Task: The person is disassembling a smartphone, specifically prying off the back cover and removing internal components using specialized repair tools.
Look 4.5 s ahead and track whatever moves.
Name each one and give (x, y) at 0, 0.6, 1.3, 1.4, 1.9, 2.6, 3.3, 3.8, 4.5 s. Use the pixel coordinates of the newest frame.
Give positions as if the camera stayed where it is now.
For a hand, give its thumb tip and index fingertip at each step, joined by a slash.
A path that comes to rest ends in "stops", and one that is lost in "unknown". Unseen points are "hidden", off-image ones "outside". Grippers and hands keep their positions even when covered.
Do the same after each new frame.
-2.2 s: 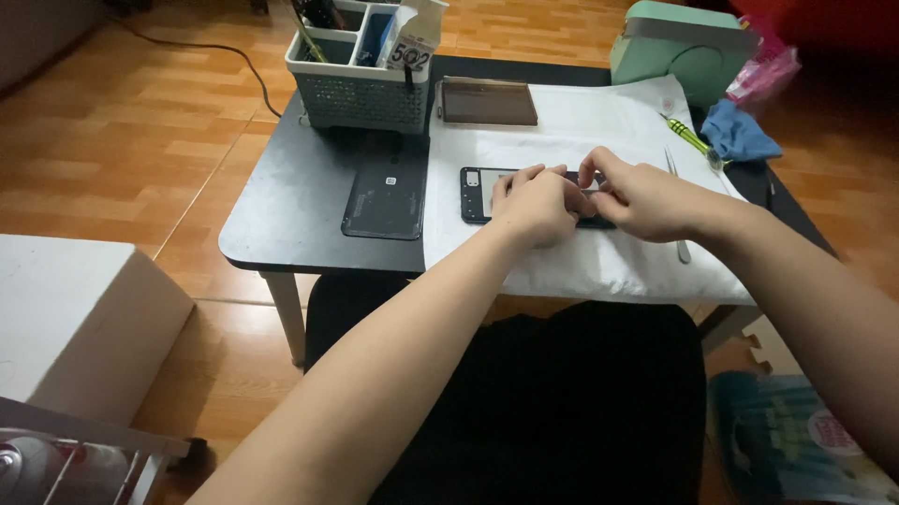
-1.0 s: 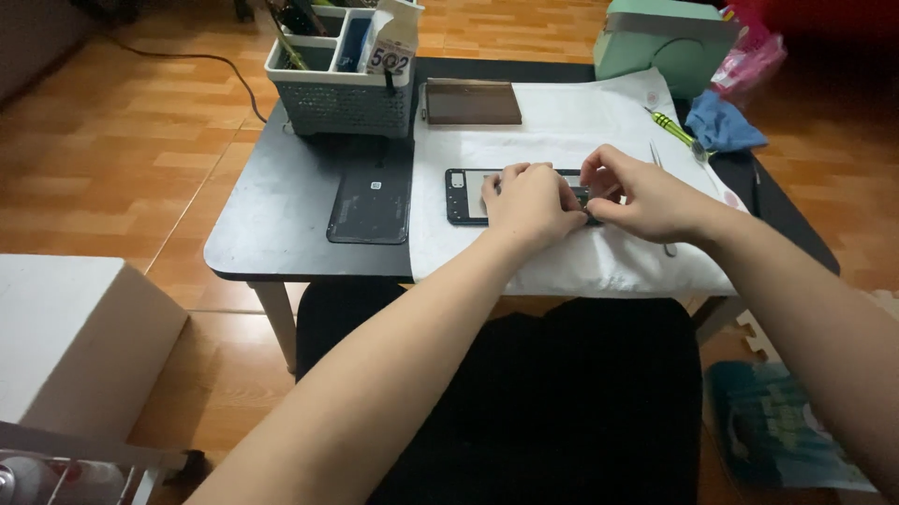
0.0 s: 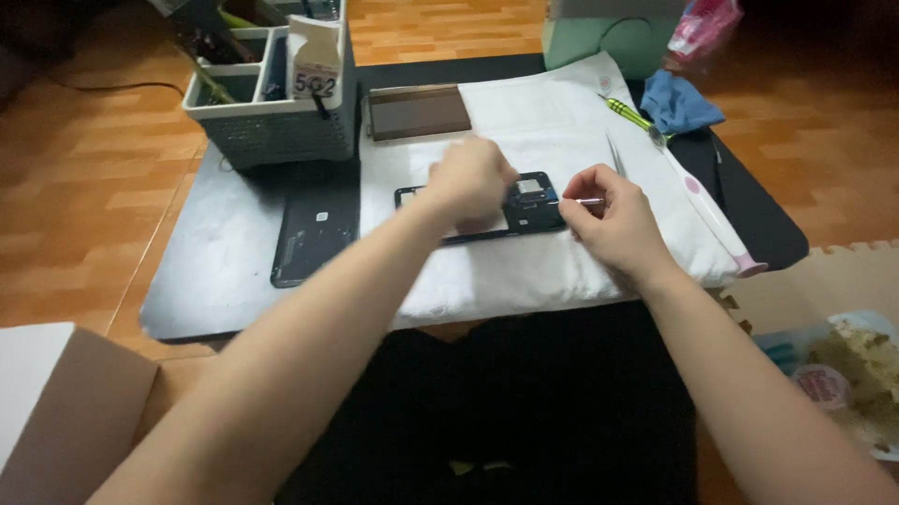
left hand: (508, 177)/(503, 182) (454, 116)/(460, 115) (456, 121)/(467, 119) (455, 122)/(467, 119) (482, 158)/(486, 139) (488, 195)/(495, 179) (486, 200)/(496, 186) stops
right hand: (563, 205)/(567, 197) (561, 205)/(564, 203) (561, 205)/(556, 199) (560, 203)/(556, 198) (551, 195)/(565, 205) (566, 187)/(584, 208) (556, 201)/(580, 215) (557, 205)/(578, 216) (556, 195)/(594, 218)

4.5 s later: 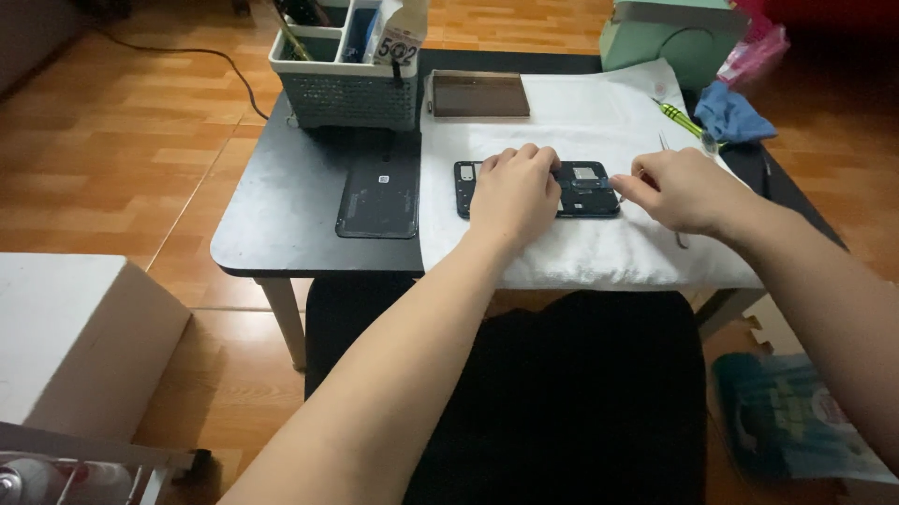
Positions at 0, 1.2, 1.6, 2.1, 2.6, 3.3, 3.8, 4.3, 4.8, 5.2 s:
left hand: (546, 177)/(553, 171) (545, 178)/(554, 171) (546, 179)/(562, 173) (578, 201)/(616, 208) (571, 204)/(618, 207) (568, 199)/(608, 208) (569, 200)/(613, 208) (576, 204)/(615, 208) stops
right hand: (613, 180)/(647, 206) (619, 180)/(605, 173) (614, 179)/(587, 152) (625, 189)/(593, 137) (618, 176)/(594, 153) (629, 183)/(608, 146) (623, 180)/(602, 149) (620, 178)/(600, 150) (611, 187)/(589, 158) (614, 191)/(587, 155)

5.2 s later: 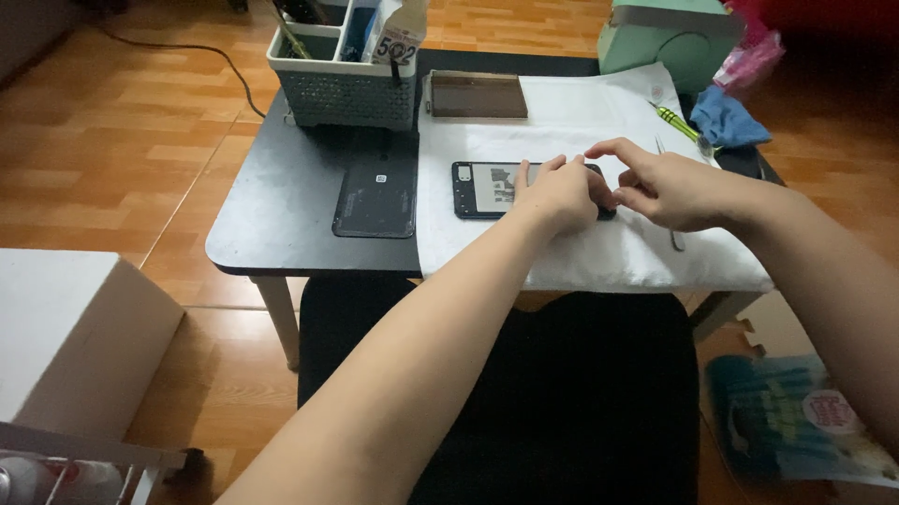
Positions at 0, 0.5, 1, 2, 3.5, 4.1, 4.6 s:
small silver precision screwdriver: (627, 194) (624, 196) (623, 197) (624, 194) (647, 186) (640, 170) (635, 168)
left hand: (577, 206)/(616, 214) (580, 206)/(618, 213) (581, 206)/(618, 211) (578, 202)/(615, 211) (507, 122)/(519, 108) (434, 120)/(450, 109) (433, 124)/(451, 117)
right hand: (616, 193)/(589, 156) (618, 185)/(593, 157) (620, 184)/(594, 158) (617, 190)/(594, 154) (642, 178)/(628, 172) (624, 167)/(620, 176) (621, 157)/(631, 182)

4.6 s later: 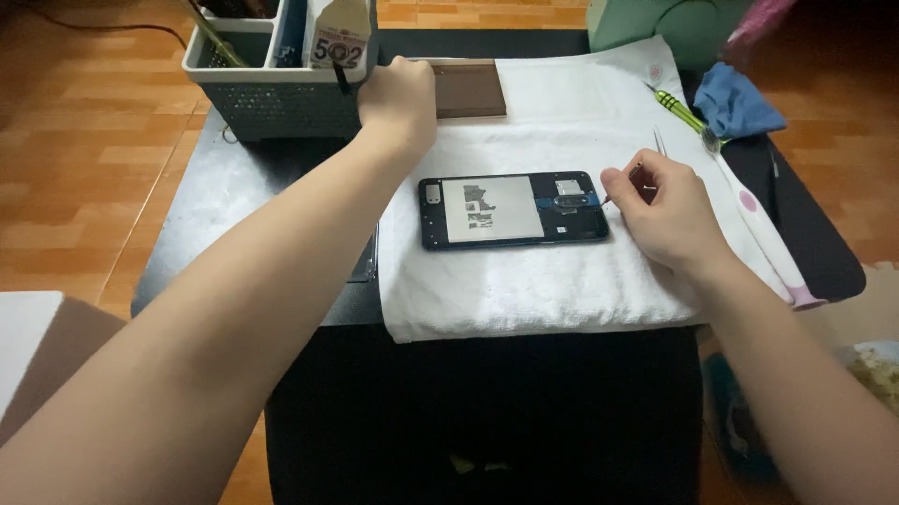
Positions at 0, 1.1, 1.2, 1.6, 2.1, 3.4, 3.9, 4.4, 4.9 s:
small silver precision screwdriver: (622, 184) (606, 182) (605, 182) (611, 179) (598, 176) (602, 192) stops
left hand: (394, 126)/(414, 118) (571, 185)/(575, 168) (572, 189)/(580, 173) (577, 190)/(591, 186) (563, 186)/(580, 187) (551, 185)/(592, 202) (557, 183)/(597, 207) stops
right hand: (606, 170)/(618, 200) (592, 184)/(618, 207) (592, 184)/(617, 205) (595, 184)/(603, 200) (591, 180)/(610, 200) (599, 181)/(585, 180) (599, 180)/(580, 173) (607, 189)/(574, 164) (603, 186)/(573, 161)

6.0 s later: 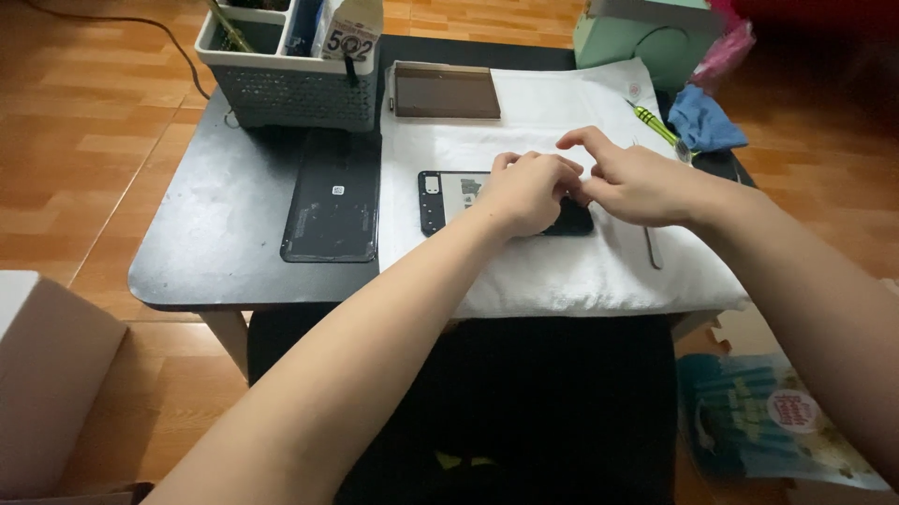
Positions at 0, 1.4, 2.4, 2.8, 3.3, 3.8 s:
small silver precision screwdriver: (591, 189) (596, 185) (617, 186) (611, 195) (610, 186) (603, 173)
left hand: (558, 197)/(581, 202) (561, 192)/(584, 204) (576, 199)/(587, 184) (427, 101)/(431, 82) (417, 116)/(410, 98) (484, 157)/(488, 132)
right hand: (590, 185)/(564, 152) (593, 201)/(584, 163) (620, 191)/(601, 162) (598, 196)/(590, 190) (599, 181)/(594, 195) (589, 163)/(597, 188)

